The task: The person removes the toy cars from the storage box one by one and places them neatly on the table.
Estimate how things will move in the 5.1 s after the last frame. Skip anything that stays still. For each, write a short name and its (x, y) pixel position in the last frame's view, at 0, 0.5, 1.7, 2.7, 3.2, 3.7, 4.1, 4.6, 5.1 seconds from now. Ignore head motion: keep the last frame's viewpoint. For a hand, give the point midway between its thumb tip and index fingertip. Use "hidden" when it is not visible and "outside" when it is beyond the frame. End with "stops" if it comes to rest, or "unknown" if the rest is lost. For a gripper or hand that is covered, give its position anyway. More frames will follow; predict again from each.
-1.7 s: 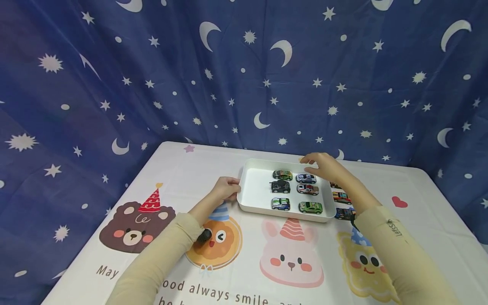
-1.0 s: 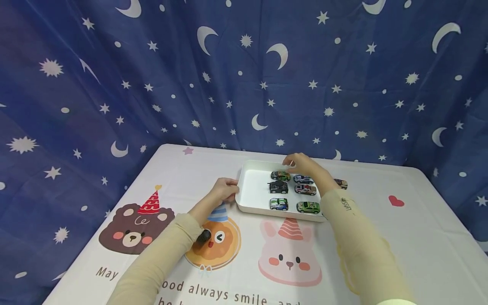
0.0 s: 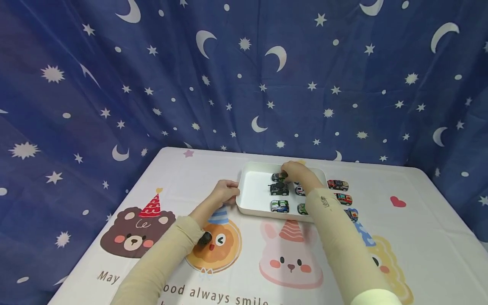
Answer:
dark green patterned toy car: (280, 177) (280, 176) (289, 172) (322, 180) (345, 183) (360, 185) (367, 189) stops
right hand: (282, 180) (284, 178) (291, 174) (323, 181) (346, 184) (362, 186) (369, 189) stops

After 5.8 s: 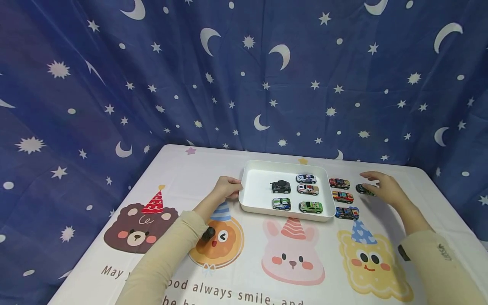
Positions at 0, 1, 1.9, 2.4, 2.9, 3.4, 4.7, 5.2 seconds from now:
black toy armored car: (281, 186) (281, 186) (281, 186) (281, 186) (280, 186) (279, 185) (295, 179) (306, 182)
right hand: (360, 179) (326, 171) (288, 175) (277, 182) (278, 187) (278, 187) (294, 181) (304, 183)

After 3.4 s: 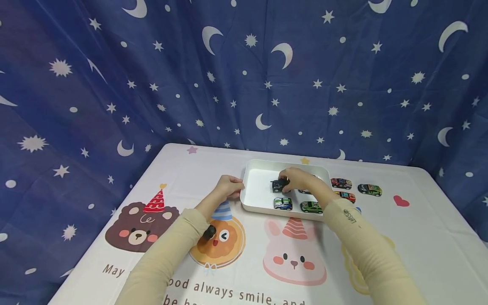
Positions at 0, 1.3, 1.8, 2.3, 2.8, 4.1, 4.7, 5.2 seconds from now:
black toy armored car: (281, 185) (297, 179) (308, 181) (323, 179) (342, 185) (374, 199) stops
right hand: (280, 186) (296, 181) (306, 183) (321, 181) (339, 187) (374, 201) stops

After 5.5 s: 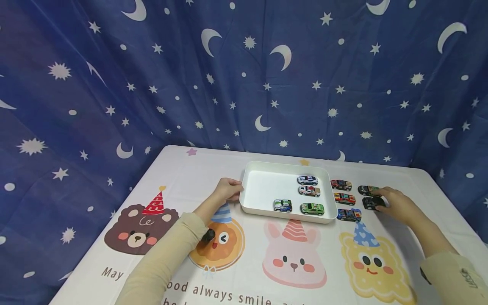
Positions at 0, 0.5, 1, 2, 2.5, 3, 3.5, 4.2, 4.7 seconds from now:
white and green toy car: (283, 205) (283, 205) (283, 205) (283, 205) (283, 205) (281, 204) (280, 203) (289, 198) (300, 196)
right hand: (373, 201) (363, 196) (344, 192) (285, 198) (280, 205) (282, 205) (282, 205) (289, 199) (299, 197)

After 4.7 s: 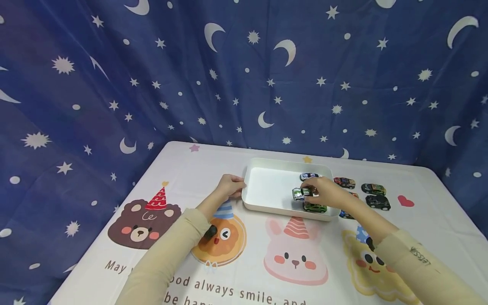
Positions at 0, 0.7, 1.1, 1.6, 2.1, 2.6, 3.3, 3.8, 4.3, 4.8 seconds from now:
white and green toy car: (303, 194) (331, 198) (350, 204) (372, 210) (383, 217) stops
right hand: (302, 195) (331, 199) (349, 206) (370, 213) (381, 219) (381, 218) (382, 219) (381, 215) (371, 204) (358, 193)

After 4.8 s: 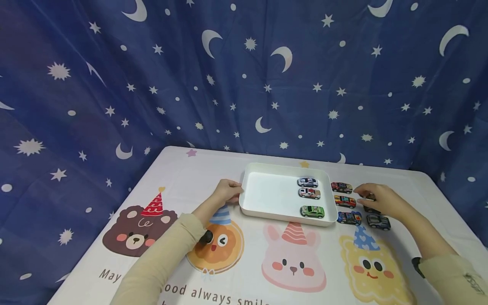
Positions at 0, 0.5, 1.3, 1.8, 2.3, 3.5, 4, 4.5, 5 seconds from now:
white and blue toy car: (307, 182) (307, 182) (307, 182) (307, 182) (305, 181) (308, 177) (313, 180) (327, 184) (344, 188)
right hand: (354, 197) (334, 187) (311, 177) (305, 180) (306, 183) (307, 180) (312, 181) (326, 185) (343, 190)

